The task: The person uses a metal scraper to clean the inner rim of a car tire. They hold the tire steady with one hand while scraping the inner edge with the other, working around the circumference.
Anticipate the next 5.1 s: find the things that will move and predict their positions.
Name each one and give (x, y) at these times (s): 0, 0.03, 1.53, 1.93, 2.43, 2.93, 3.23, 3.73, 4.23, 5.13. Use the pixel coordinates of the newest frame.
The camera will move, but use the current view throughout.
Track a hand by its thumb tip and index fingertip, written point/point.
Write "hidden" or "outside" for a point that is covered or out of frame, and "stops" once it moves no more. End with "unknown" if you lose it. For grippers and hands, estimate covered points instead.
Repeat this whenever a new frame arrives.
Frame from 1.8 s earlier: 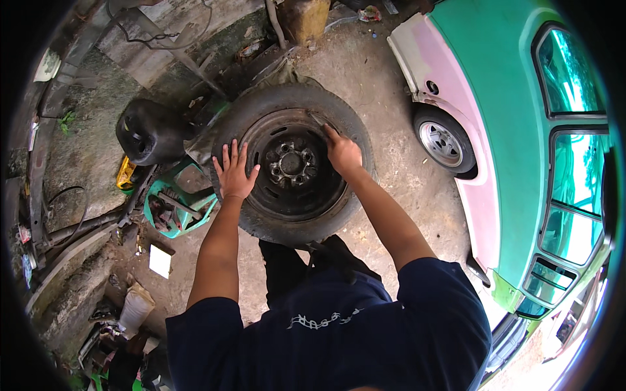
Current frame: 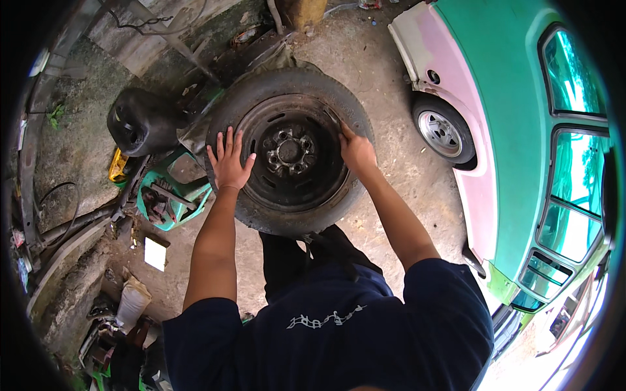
metal scraper with dark handle: (338, 122) (339, 122) (333, 125) (337, 132) (333, 126) (323, 119) (340, 133) (340, 132) (339, 133) (328, 124)
right hand: (335, 129)/(335, 116) (335, 130)/(335, 116) (332, 141)/(339, 127) (333, 143)/(340, 132) (328, 138)/(336, 128) (322, 134)/(328, 122) (334, 140)/(341, 130) (335, 142)/(342, 131) (336, 142)/(342, 132) (322, 132)/(329, 121)

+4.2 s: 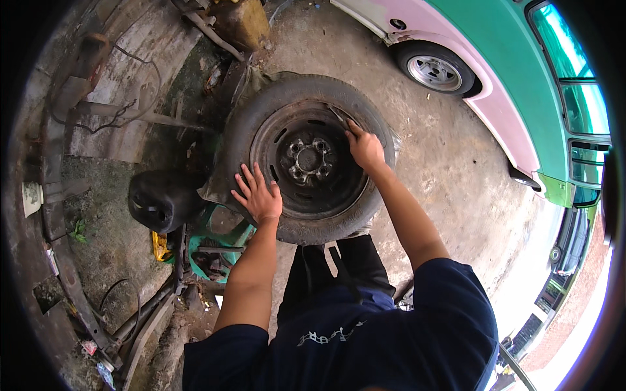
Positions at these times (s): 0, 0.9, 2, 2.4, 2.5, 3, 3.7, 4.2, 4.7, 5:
metal scraper with dark handle: (343, 120) (329, 118) (312, 109) (309, 116) (307, 128) (305, 127) (304, 122) (295, 125) (292, 129) (296, 125)
right hand: (344, 130)/(346, 118) (327, 127)/(328, 114) (320, 128)/(322, 114) (318, 133)/(319, 118) (314, 136)/(315, 121) (311, 136)/(312, 122) (309, 135)/(313, 120) (294, 146)/(296, 130) stops

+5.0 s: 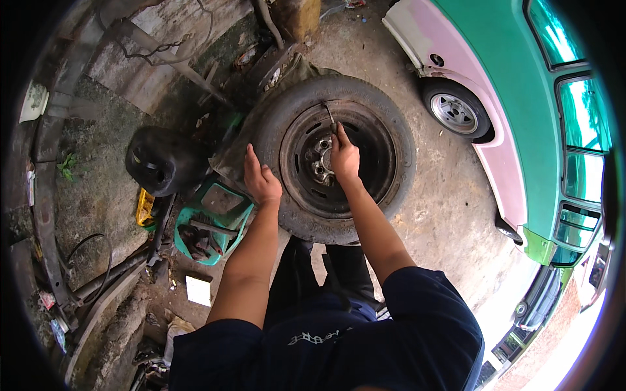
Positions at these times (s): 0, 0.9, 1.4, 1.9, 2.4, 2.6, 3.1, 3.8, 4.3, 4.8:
metal scraper with dark handle: (333, 122) (319, 130) (304, 151) (306, 150) (317, 134) (304, 162) (304, 186) (303, 161) (302, 175) (302, 186)
left hand: (264, 164)/(249, 144) (266, 164)/(250, 144) (267, 165)/(250, 144) (267, 165)/(249, 144) (267, 166)/(250, 144) (267, 165)/(249, 144) (265, 163)/(249, 142) (260, 179)/(250, 170) stops
right hand: (326, 145)/(331, 129) (321, 152)/(323, 134) (315, 157)/(315, 138) (316, 163)/(316, 144) (319, 156)/(321, 139) (312, 170)/(309, 153) (308, 192)/(307, 175) (310, 182)/(310, 163) (311, 192)/(310, 176) (312, 203)/(311, 187)

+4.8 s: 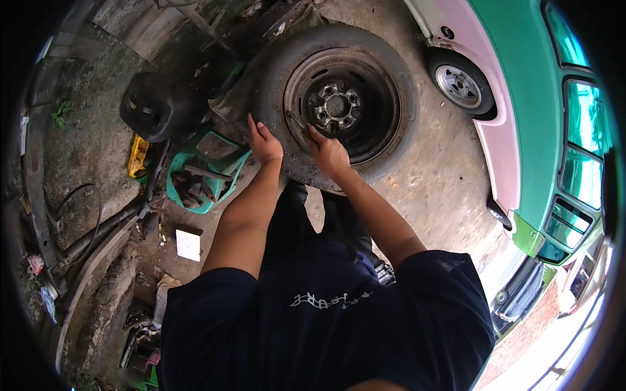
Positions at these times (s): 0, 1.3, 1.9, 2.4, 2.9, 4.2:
metal scraper with dark handle: (303, 129) (339, 161) (364, 141) (367, 148) (381, 144) (375, 148)
left hand: (259, 122)/(249, 113) (258, 121)/(249, 112) (268, 125)/(252, 112) (298, 154)/(287, 124) unknown
right hand: (312, 147)/(312, 131) (347, 171)/(339, 157) (373, 153)/(366, 139) (369, 159)/(365, 149) (384, 154)/(387, 148) (380, 153)/(373, 145)

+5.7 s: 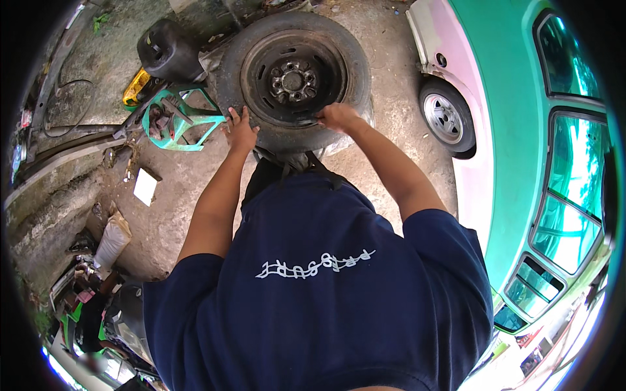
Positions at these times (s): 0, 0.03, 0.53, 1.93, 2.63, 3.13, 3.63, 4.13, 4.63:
metal scraper with dark handle: (313, 120) (308, 119) (297, 122) (322, 118) (319, 122) (312, 131) (305, 135) (308, 135) (311, 136)
right hand: (319, 122)/(317, 117) (317, 123)/(316, 118) (309, 124)/(307, 117) (327, 119)/(328, 116) (322, 128)/(326, 124) (310, 135)/(314, 133) (305, 140)/(307, 139) (306, 140)/(308, 141) (309, 139)/(314, 138)

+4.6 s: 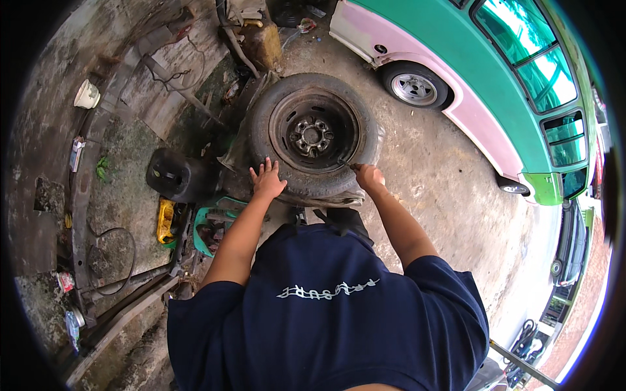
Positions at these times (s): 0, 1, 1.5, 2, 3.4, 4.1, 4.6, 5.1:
metal scraper with dark handle: (352, 166) (348, 171) (348, 170) (346, 173) (336, 171) (359, 160) (358, 161) (352, 169)
right hand: (353, 169)/(355, 167) (351, 172)/(354, 171) (351, 174)/(354, 171) (348, 177)/(350, 173) (344, 177)/(346, 181) (360, 164)/(362, 167) (363, 163)/(365, 166) (355, 173)/(356, 170)

